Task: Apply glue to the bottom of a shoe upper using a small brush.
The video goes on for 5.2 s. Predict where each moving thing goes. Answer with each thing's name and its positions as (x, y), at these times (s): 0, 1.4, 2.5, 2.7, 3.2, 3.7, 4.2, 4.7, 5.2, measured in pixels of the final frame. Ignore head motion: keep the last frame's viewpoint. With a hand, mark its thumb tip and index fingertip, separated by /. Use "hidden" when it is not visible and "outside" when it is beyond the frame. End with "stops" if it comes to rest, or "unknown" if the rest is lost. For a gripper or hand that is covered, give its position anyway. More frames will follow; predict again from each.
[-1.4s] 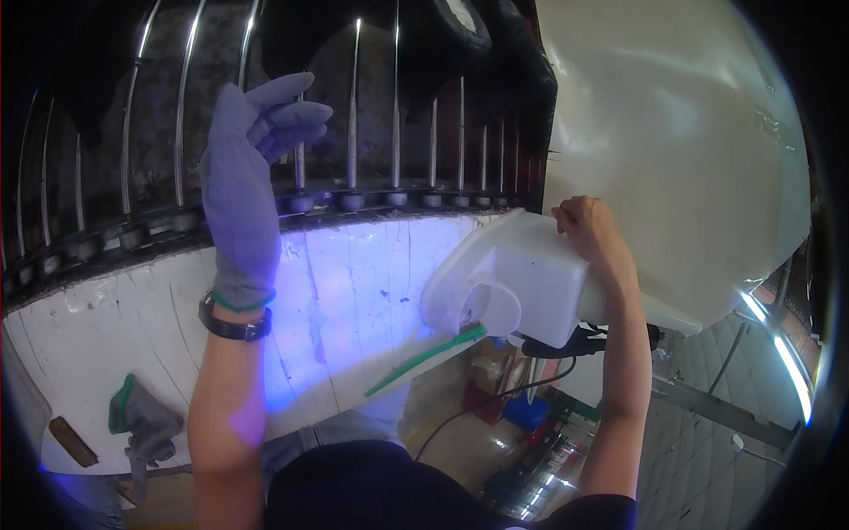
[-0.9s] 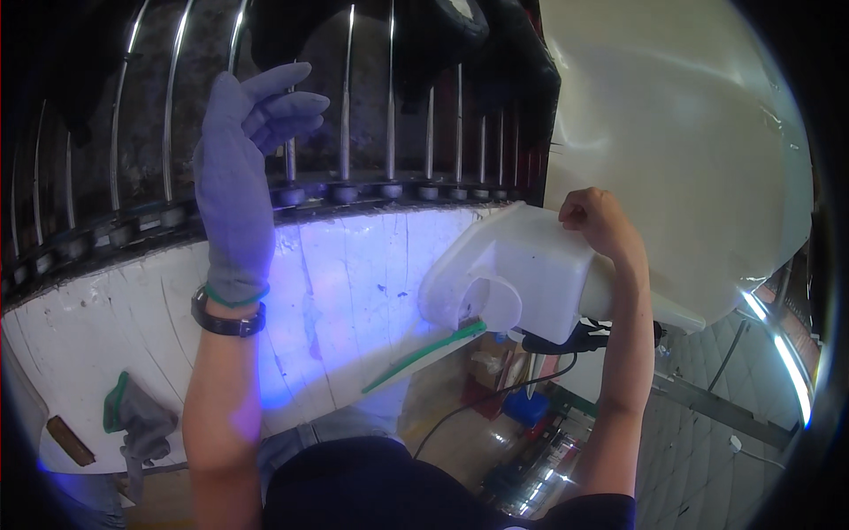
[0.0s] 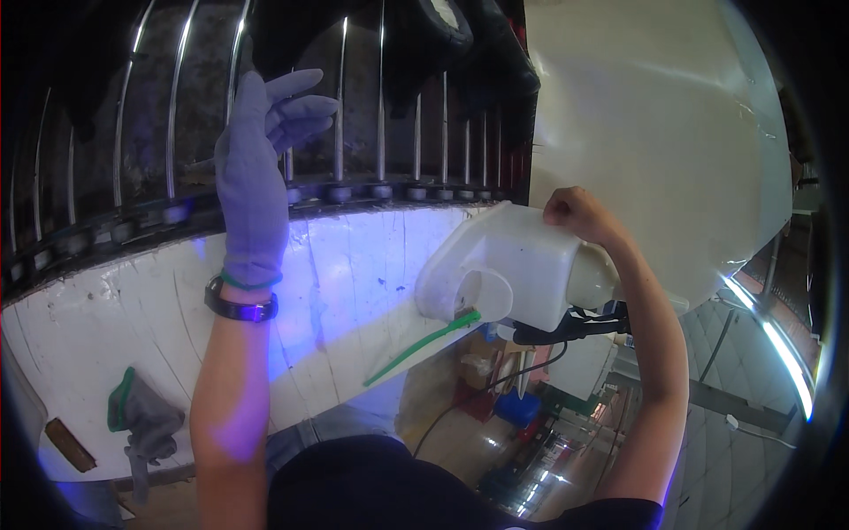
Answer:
right hand: (551, 215)/(552, 215) (546, 221)/(549, 218) (543, 220)/(543, 222) (540, 207)/(539, 213) (546, 251)/(545, 238) (525, 245)/(526, 237) (515, 245)/(518, 242) (508, 242)/(512, 235) (502, 236)/(507, 226)

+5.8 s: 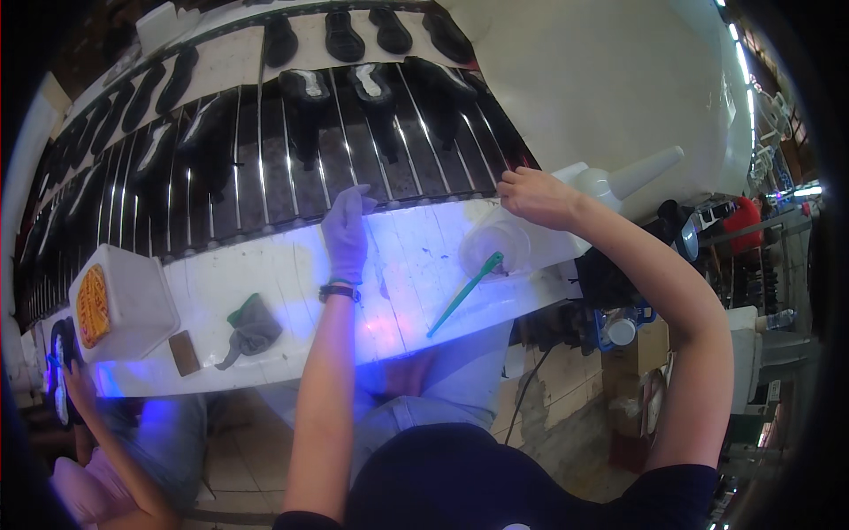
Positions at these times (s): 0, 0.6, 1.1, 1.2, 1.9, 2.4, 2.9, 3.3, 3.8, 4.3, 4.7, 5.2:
green toothbrush: (464, 293) (464, 293) (464, 293) (464, 293) (464, 293) (464, 293) (464, 293) (464, 293) (464, 293) (525, 262) (513, 267) (510, 275)
black shoe upper with white insole: (306, 103) (306, 103) (306, 103) (306, 103) (306, 103) (306, 103) (304, 107) (300, 138) (297, 343) (320, 348) (347, 352) (341, 355)
right hand: (517, 205)/(520, 204) (521, 213)/(522, 205) (521, 212)/(521, 204) (520, 209)/(519, 202) (525, 151)/(525, 154) (378, 161)/(384, 121) (302, 114)/(329, 108) (352, 142)/(348, 136) (475, 294)/(477, 285) (523, 276)/(524, 264) (518, 279)/(528, 278) (510, 285)/(510, 286)

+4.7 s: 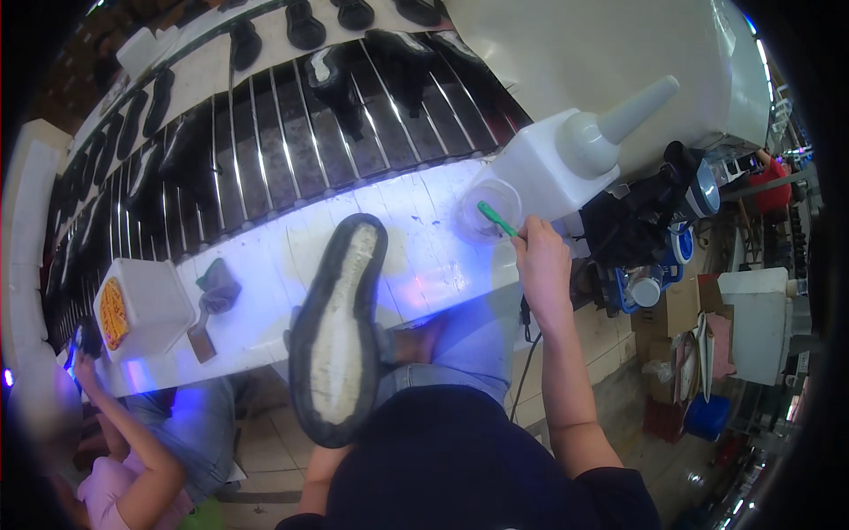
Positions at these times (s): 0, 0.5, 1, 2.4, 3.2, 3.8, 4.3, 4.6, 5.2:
green toothbrush: (507, 228) (506, 237) (475, 231) (417, 247) (419, 408) (408, 382) (397, 383) (384, 324) (361, 229)
black shoe upper with white insole: (338, 329) (329, 332) (371, 332) (389, 332) (384, 330) (376, 331) (368, 336) (358, 298) (369, 246)
left hand: (368, 328)/(334, 304) (374, 335)/(335, 306) (404, 327)/(356, 306) (414, 329)/(345, 335) (407, 327)/(346, 317) (396, 319)/(347, 308) (415, 367)/(364, 279) (384, 356)/(376, 258) (365, 307)/(381, 245)
right hand: (517, 241)/(527, 238) (510, 247)/(510, 249) (481, 241)/(470, 232) (436, 251)/(444, 253) (441, 388)/(444, 373) (427, 363)/(430, 353) (422, 372)/(421, 355) (421, 302)/(420, 291) (397, 225)/(419, 201)

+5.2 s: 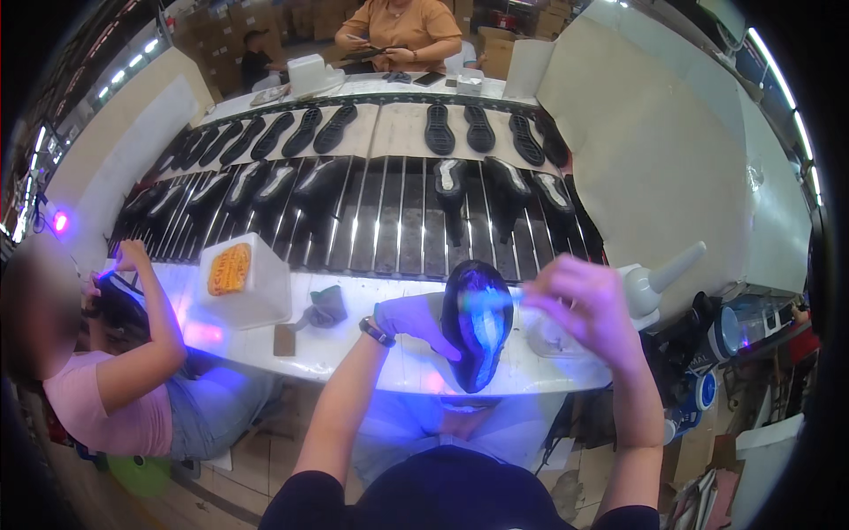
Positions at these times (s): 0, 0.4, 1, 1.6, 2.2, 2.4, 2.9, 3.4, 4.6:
green toothbrush: (512, 298) (502, 300) (570, 317) (560, 355) (502, 374) (489, 352) (476, 320) (475, 319) (485, 316)
black shoe upper with white insole: (478, 322) (472, 310) (452, 302) (453, 386) (469, 386) stops
left hand: (459, 363)/(484, 325) (451, 331)/(466, 310) (431, 292)/(445, 287) (428, 361)/(456, 365) (444, 361)/(466, 363) stops
right hand: (525, 304)/(540, 296) (519, 298)/(524, 287) (573, 332)/(578, 327) (565, 361)/(562, 363) (509, 378)/(510, 372) (494, 355)/(499, 351) (483, 322)/(490, 323) (480, 324)/(488, 322) (491, 326)/(499, 329)

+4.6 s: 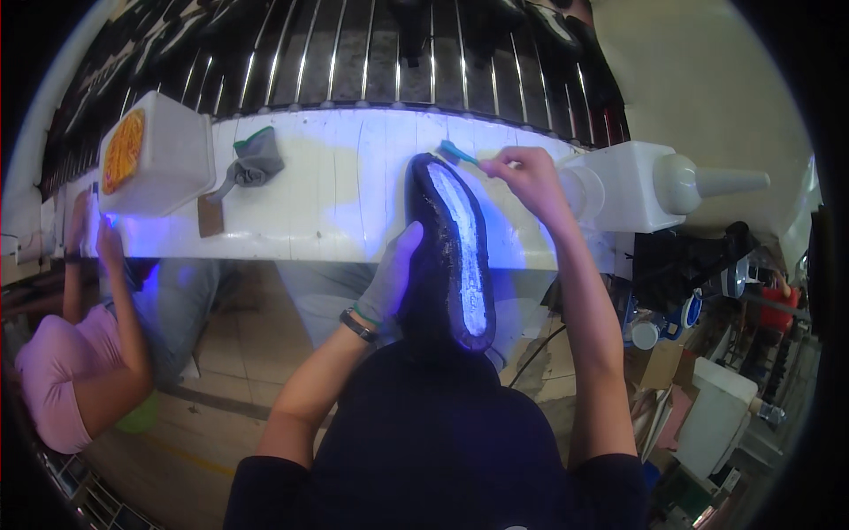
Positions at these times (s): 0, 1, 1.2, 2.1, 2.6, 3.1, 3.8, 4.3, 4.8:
green toothbrush: (475, 162) (512, 328) (493, 238) (499, 296) (507, 287) (457, 245) (522, 250) (540, 253) (529, 240)
black shoe upper with white insole: (450, 254) (447, 262) (452, 266) (447, 306) (449, 319) (409, 276) (316, 117) (298, 3) outside
left hand: (417, 224)/(447, 227) (421, 225)/(447, 226) (425, 223)/(447, 227) (452, 226)/(494, 227) (489, 329)/(501, 325) (416, 182)/(460, 185) (305, 112)/(342, 102) (285, 2)/(320, 2) (259, 34)/(251, 20)
right hand: (482, 176)/(492, 181) (519, 326)/(523, 311) (504, 245)/(514, 241) (515, 303)/(511, 274) (520, 297)/(509, 268) (476, 250)/(482, 225) (500, 230)/(468, 222) (522, 235)/(495, 233) (512, 220)/(485, 221)

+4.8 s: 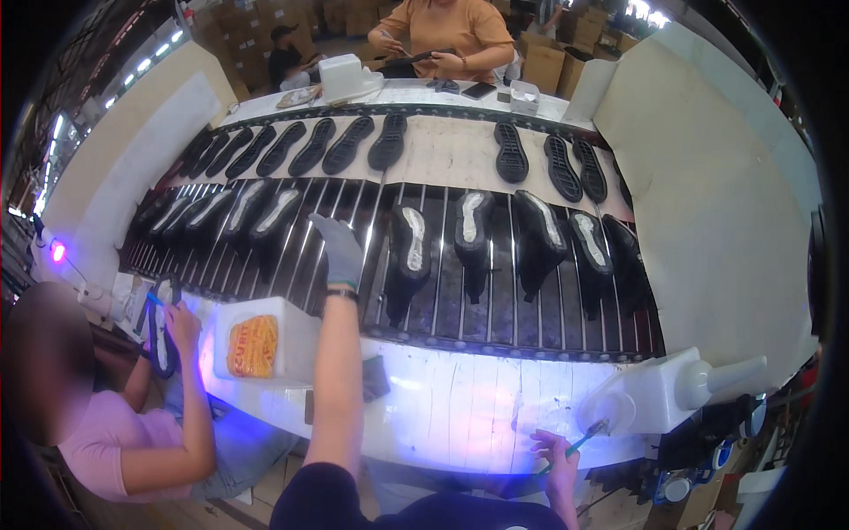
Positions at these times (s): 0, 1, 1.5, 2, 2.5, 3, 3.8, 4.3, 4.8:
green toothbrush: (573, 448) (565, 447) (603, 443) (600, 446) (625, 427) (609, 424) (610, 423) (540, 496) (563, 407)
black shoe upper with white insole: (540, 236) (540, 236) (508, 235) (505, 238) (495, 360) (472, 477) (500, 470) (511, 474) (517, 473)
left hand: (347, 241)/(339, 222) (393, 273)/(374, 255) (479, 207)/(481, 212) (496, 207)/(503, 213) (422, 388)/(422, 344) (489, 480)/(487, 459) (535, 477)/(521, 453) (523, 474)/(487, 470) (526, 476)/(496, 479)
right hand: (560, 436)/(539, 436) (548, 441)/(523, 441) (584, 438)/(559, 437) (583, 437)/(566, 431) (621, 441)/(631, 425) (609, 435)/(616, 432) (612, 426)/(607, 416) (538, 504)/(542, 495) (566, 417)/(570, 418)

